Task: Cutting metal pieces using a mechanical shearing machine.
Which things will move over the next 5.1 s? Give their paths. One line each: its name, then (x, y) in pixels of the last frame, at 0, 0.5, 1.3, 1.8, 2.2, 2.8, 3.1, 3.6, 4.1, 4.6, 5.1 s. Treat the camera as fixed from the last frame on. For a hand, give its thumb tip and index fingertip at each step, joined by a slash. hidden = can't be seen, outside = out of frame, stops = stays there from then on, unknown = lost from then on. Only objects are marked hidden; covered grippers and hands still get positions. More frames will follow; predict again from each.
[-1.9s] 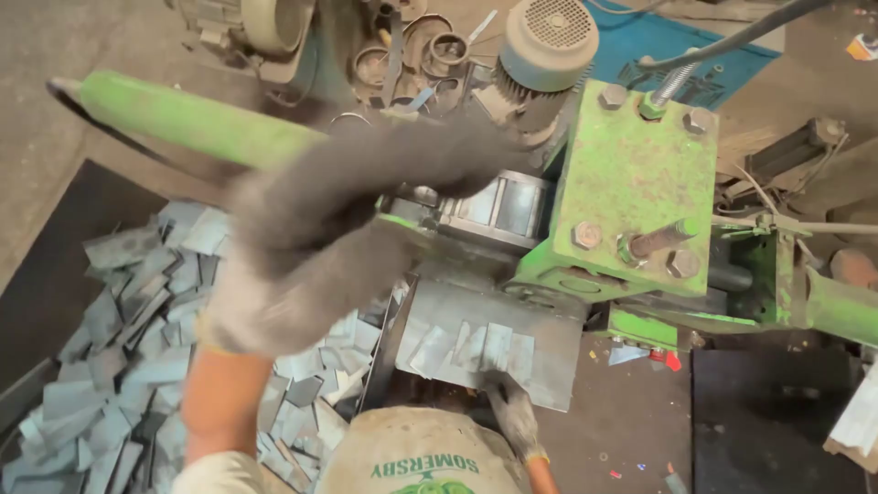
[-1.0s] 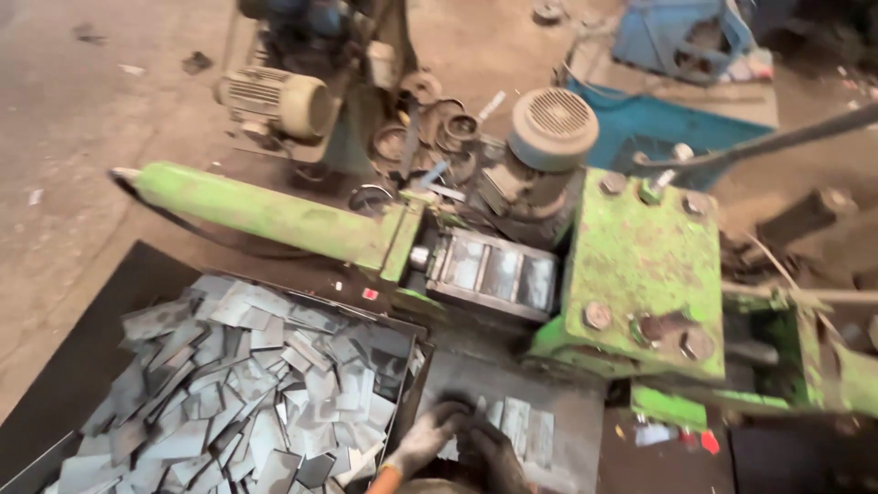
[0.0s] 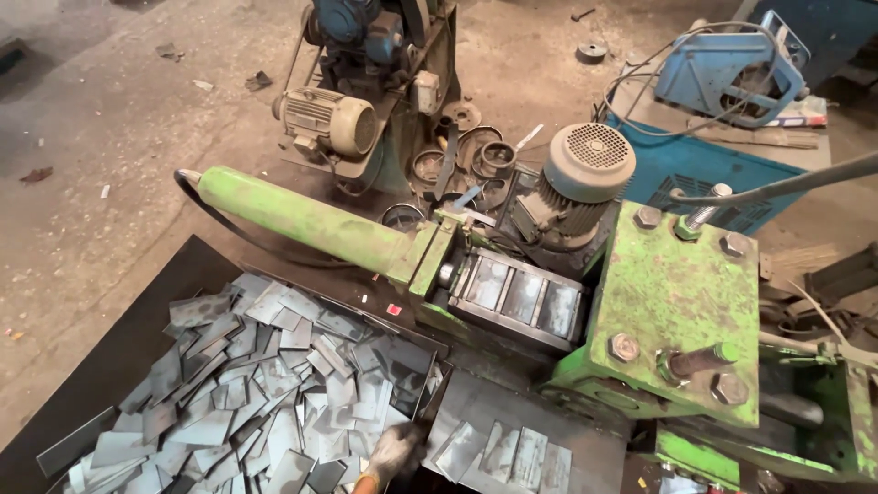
flat grey metal plate: (487, 281) (487, 281) hidden hidden (490, 274) (465, 272) (467, 284) (492, 326) (494, 420) (514, 441) (531, 392)

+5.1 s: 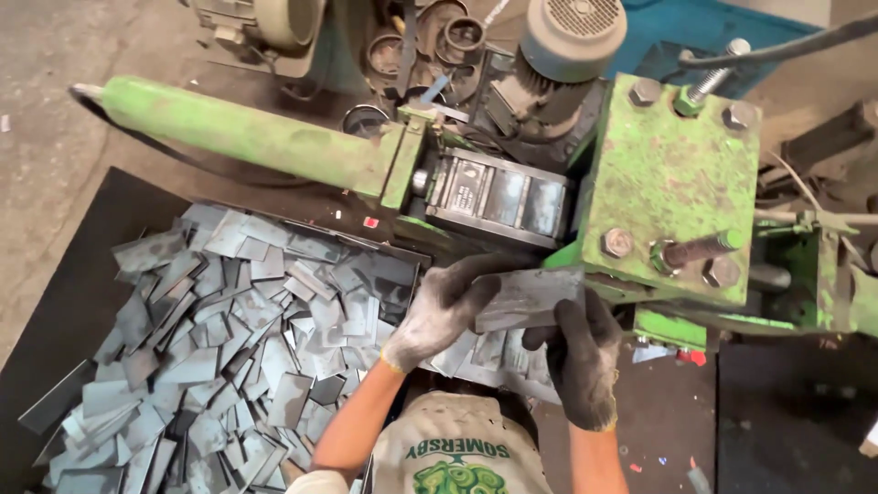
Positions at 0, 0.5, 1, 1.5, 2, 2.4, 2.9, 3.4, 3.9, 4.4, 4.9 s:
flat grey metal plate: (528, 298) (516, 326) (488, 337) stops
flat grey metal plate: (505, 196) (505, 196) (505, 196) (505, 196) (511, 187) (477, 258) (506, 318) (507, 337) (522, 340) (526, 337) (538, 342)
left hand: (495, 286)/(515, 261) (491, 319)/(504, 296) (485, 337)/(480, 329) (468, 340)/(463, 331) (412, 359)/(418, 351) (447, 299)/(457, 287) (453, 326)/(468, 321) (453, 344)/(470, 335) (463, 339)/(480, 335) (471, 333)/(486, 328) (416, 357)/(420, 365)
right hand: (563, 304)/(547, 292) (547, 309)/(538, 289) (543, 389)/(548, 375) (512, 275)/(514, 260) (497, 199)/(517, 173) (493, 292)/(496, 250) (528, 341)/(519, 314) (529, 358)/(520, 324) (540, 367)/(531, 340) (550, 361)/(543, 332) (556, 346)/(552, 341)

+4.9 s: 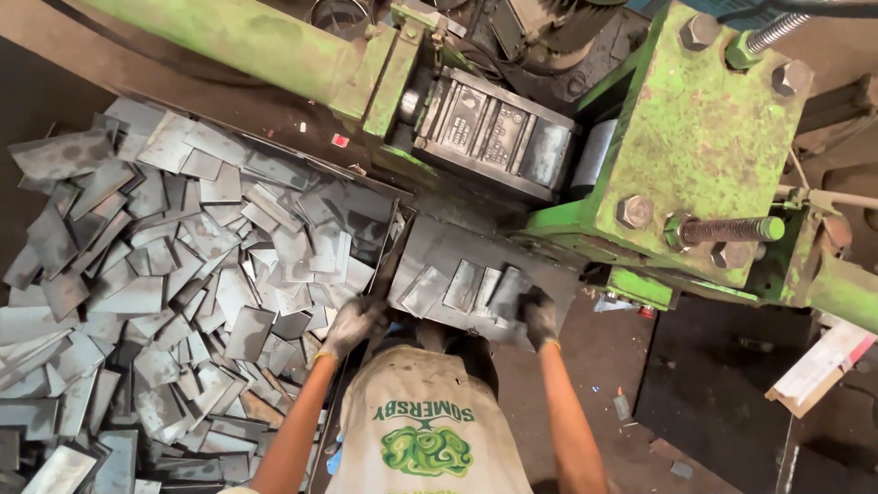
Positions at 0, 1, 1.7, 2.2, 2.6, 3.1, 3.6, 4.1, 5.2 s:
flat grey metal plate: (508, 294) (489, 291) stops
flat grey metal plate: (545, 152) (535, 138) (487, 229) (526, 294) (514, 299) stops
right hand: (525, 299)/(521, 294) (537, 152)/(559, 121) (497, 246)/(503, 219) (535, 301)/(533, 291) (598, 293)/(614, 275) (720, 267)/(781, 231) (744, 203)/(749, 210) (829, 180)/(767, 232) (837, 176)/(770, 227)

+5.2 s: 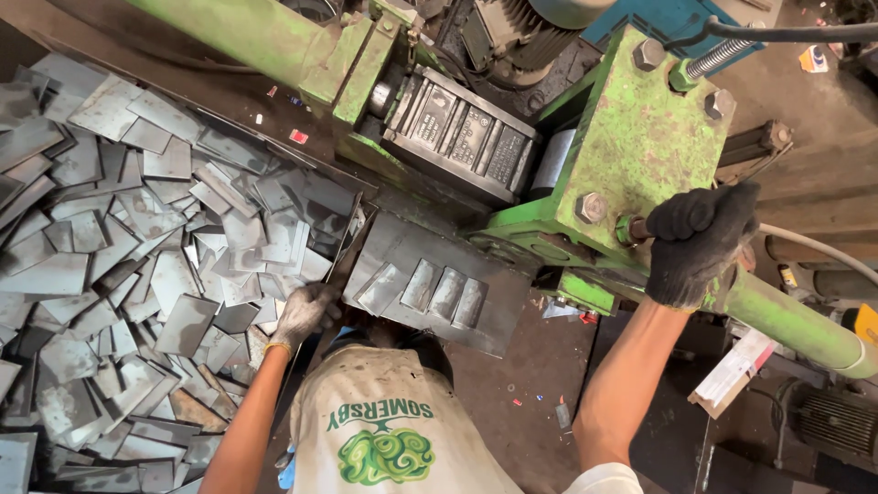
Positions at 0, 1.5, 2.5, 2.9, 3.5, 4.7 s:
left hand: (332, 290)/(340, 297) (332, 290)/(339, 298) (333, 289)/(341, 294) (333, 286)/(340, 293) (332, 284)/(339, 292) (388, 289)/(375, 262)
right hand: (758, 187)/(704, 231) (762, 189)/(709, 222) outside outside/(773, 10) (792, 2)/(755, 21) (579, 356)/(576, 356)

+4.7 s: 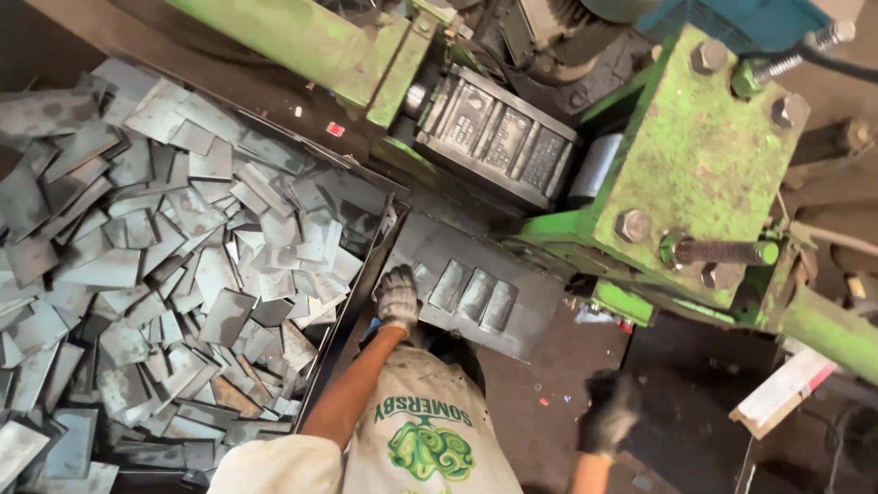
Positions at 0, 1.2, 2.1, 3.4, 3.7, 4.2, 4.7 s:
flat grey metal plate: (410, 281) (431, 281) (466, 182) (509, 143) (511, 144) (503, 145) (503, 145)
flat grey metal plate: hidden (409, 279) (380, 235) (466, 124) stops
left hand: (415, 293)/(403, 266) (407, 286)/(406, 256) (369, 215)/(378, 205) (338, 302)/(345, 294) (337, 304)/(344, 296) (317, 220)/(312, 205) (351, 196)/(351, 195)
right hand: (607, 376)/(604, 376) (424, 301)/(428, 284) (472, 192)/(474, 193) (479, 153)/(501, 124) (481, 160)/(498, 140) (452, 314)/(455, 298) (461, 347)/(461, 339)

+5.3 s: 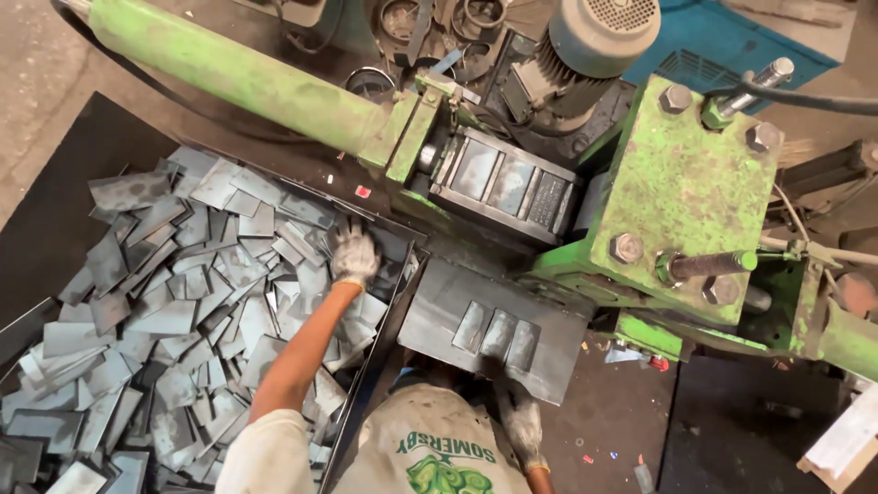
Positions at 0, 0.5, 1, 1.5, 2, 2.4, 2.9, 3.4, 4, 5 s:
flat grey metal plate: (353, 233) (370, 252) (557, 195) (552, 193) (554, 209) (554, 209) (554, 209) (554, 209) hidden hidden
left hand: (375, 252)/(364, 237) (391, 251)/(380, 241) (536, 228)/(550, 217) (536, 230)/(552, 203) (517, 283)/(520, 249) (415, 406)/(412, 416) (409, 413)/(405, 411) (381, 377)/(380, 367) (372, 379)/(380, 372) (369, 380)/(377, 369)
right hand: (499, 387)/(501, 380) (491, 373)/(489, 361) (511, 387)/(510, 383) (516, 390)/(512, 384) (548, 385)/(546, 377) (646, 368)/(645, 361) (637, 376)/(634, 383) (521, 456)/(518, 454) (486, 449)/(484, 441) (481, 444)/(478, 436)

